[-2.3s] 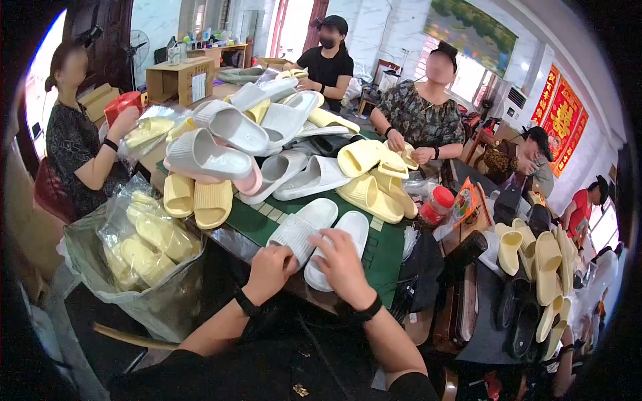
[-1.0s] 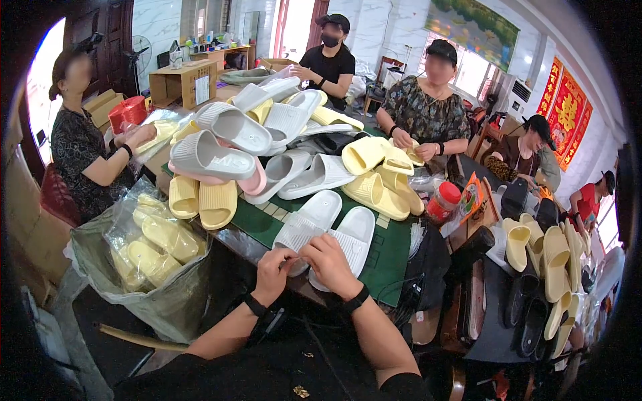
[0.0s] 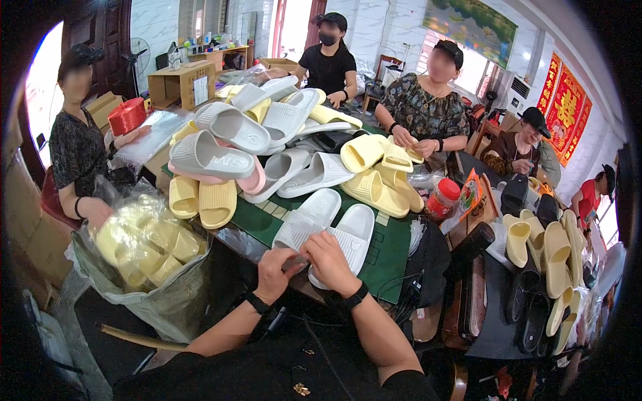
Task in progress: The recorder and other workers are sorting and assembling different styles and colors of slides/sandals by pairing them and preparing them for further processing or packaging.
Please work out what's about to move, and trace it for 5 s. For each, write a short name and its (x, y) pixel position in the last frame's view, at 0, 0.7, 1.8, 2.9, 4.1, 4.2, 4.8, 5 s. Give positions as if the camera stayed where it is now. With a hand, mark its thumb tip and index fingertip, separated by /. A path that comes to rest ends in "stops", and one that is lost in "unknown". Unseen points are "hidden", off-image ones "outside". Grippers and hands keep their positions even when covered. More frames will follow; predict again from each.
left hand: (299, 262)/(295, 255) (292, 257)/(291, 255) (295, 259)/(293, 255) (295, 259)/(294, 255) (298, 262)/(296, 256) (298, 262)/(296, 256) (294, 241)/(293, 229) (321, 230)/(321, 213)
right hand: (307, 256)/(307, 253) (304, 257)/(305, 253) (307, 257)/(307, 253) (302, 260)/(306, 255) (301, 262)/(304, 257) (301, 262)/(304, 257) (328, 242)/(333, 230) (347, 244)/(356, 225)

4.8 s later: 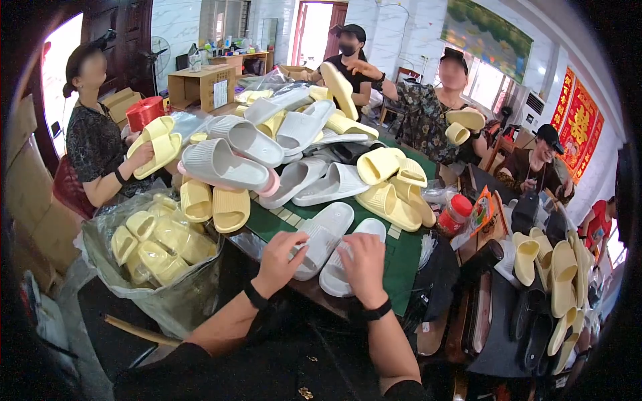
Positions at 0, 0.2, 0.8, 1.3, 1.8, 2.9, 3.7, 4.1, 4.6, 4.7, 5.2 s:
light grey ribbed slide: (321, 239) (322, 238) (319, 249) (259, 127) stops
light grey ribbed slide: (354, 256) (352, 257) (354, 265) (285, 98) (289, 104) stops
pale yellow ribbed slide: hidden hidden hidden hidden hidden (580, 264) (562, 180) (445, 195) (309, 272) (308, 273) (314, 274)
pale yellow ribbed slide: hidden hidden hidden hidden hidden (559, 271) (501, 190) (376, 239) (337, 237) (337, 237) (351, 244)
left hand: (306, 248)/(305, 237) (333, 240)/(334, 222) (345, 262)/(342, 245) (265, 122)/(265, 97) (227, 172)/(217, 150) (225, 176)/(223, 162) (268, 230)/(270, 211) (274, 240)/(275, 221) (284, 239)/(281, 211) (283, 240)/(279, 212) (310, 281)/(308, 236)
right hand: (340, 252)/(345, 240) (358, 254)/(367, 236) (381, 283)/(391, 256) (399, 297)/(410, 273) (464, 314)/(479, 294) (580, 252)/(578, 259) (594, 218)/(588, 239) (491, 233)/(474, 210) (337, 295)/(336, 264) (355, 280)/(357, 248) (380, 262)/(390, 234)

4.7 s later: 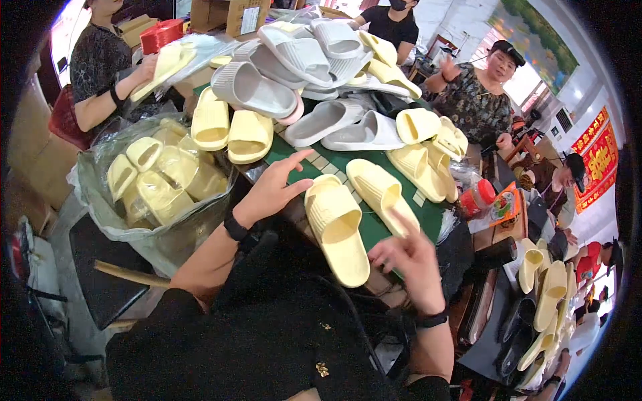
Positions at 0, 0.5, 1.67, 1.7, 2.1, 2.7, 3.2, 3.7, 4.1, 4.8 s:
pale yellow ribbed slide: (336, 229) (340, 229) (352, 220) (352, 220) (352, 220) (352, 220) (352, 220) (352, 220) (359, 213) (355, 213)
pale yellow ribbed slide: (382, 197) (379, 202) (384, 228) (385, 228) (392, 222) stops
left hand: (312, 186)/(312, 153) (329, 235)/(338, 186) (364, 178)/(353, 170) (365, 178)/(353, 171) (376, 171)/(369, 172) (393, 167)/(387, 172) (362, 175)/(361, 174) (368, 170)/(365, 168) (389, 166)/(389, 162) (386, 178)/(384, 174)
right hand: (387, 246)/(393, 211) (401, 228)/(416, 201) (402, 230)/(412, 201) (402, 227)/(413, 199) (410, 212)/(418, 192) (393, 175)/(393, 167) (401, 174)/(399, 176) (399, 178)/(401, 176) (393, 179)/(398, 172) (396, 180)/(398, 178)

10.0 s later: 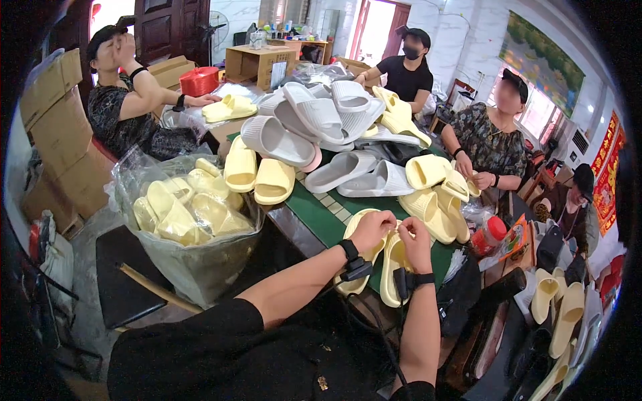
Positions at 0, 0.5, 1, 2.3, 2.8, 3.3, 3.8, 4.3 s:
left hand: (392, 226)/(392, 222) (397, 226)/(396, 224) (400, 228)/(398, 223) (394, 227)/(395, 225) (392, 229)/(392, 226) (392, 229)/(392, 227) (404, 231)/(401, 219) (393, 249)/(401, 232)
right hand: (401, 228)/(403, 227) (406, 231)/(409, 230) (407, 225)/(410, 228) (405, 228)/(409, 226) (401, 229)/(405, 227) (401, 230)/(404, 229) (406, 222)/(407, 221) (441, 218)/(434, 219)

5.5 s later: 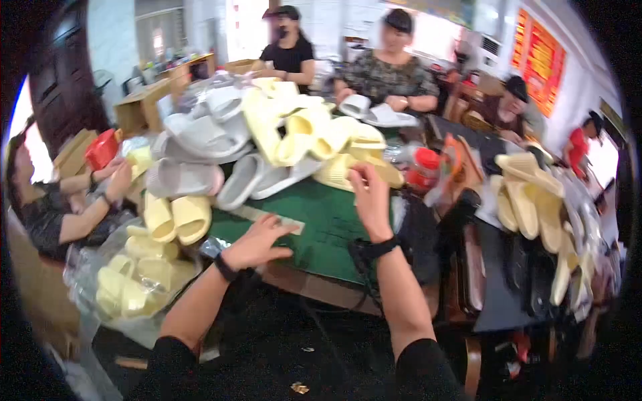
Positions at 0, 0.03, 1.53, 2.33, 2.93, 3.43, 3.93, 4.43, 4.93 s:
pale yellow ribbed slide: hidden hidden (530, 149) (300, 224) (306, 228) (306, 243) (307, 250) stops
pale yellow ribbed slide: (530, 172) (530, 172) (558, 102) (345, 196) (342, 182) (344, 216) (339, 239) stops
left hand: (296, 248)/(306, 220) (295, 258)/(304, 229) (305, 271)/(305, 249) (291, 241)/(263, 204) (288, 230)/(280, 199) (287, 239)/(283, 205) (296, 203)/(295, 197) (303, 207)/(302, 205) (318, 184)/(316, 186)
right hand: (362, 177)/(363, 174) (359, 175)/(362, 169) (566, 108)/(561, 98) (375, 209)/(372, 208) (371, 195)/(362, 166) (360, 222)/(363, 192) (367, 236)/(371, 226) (332, 190)/(336, 183) (326, 186)/(325, 174)

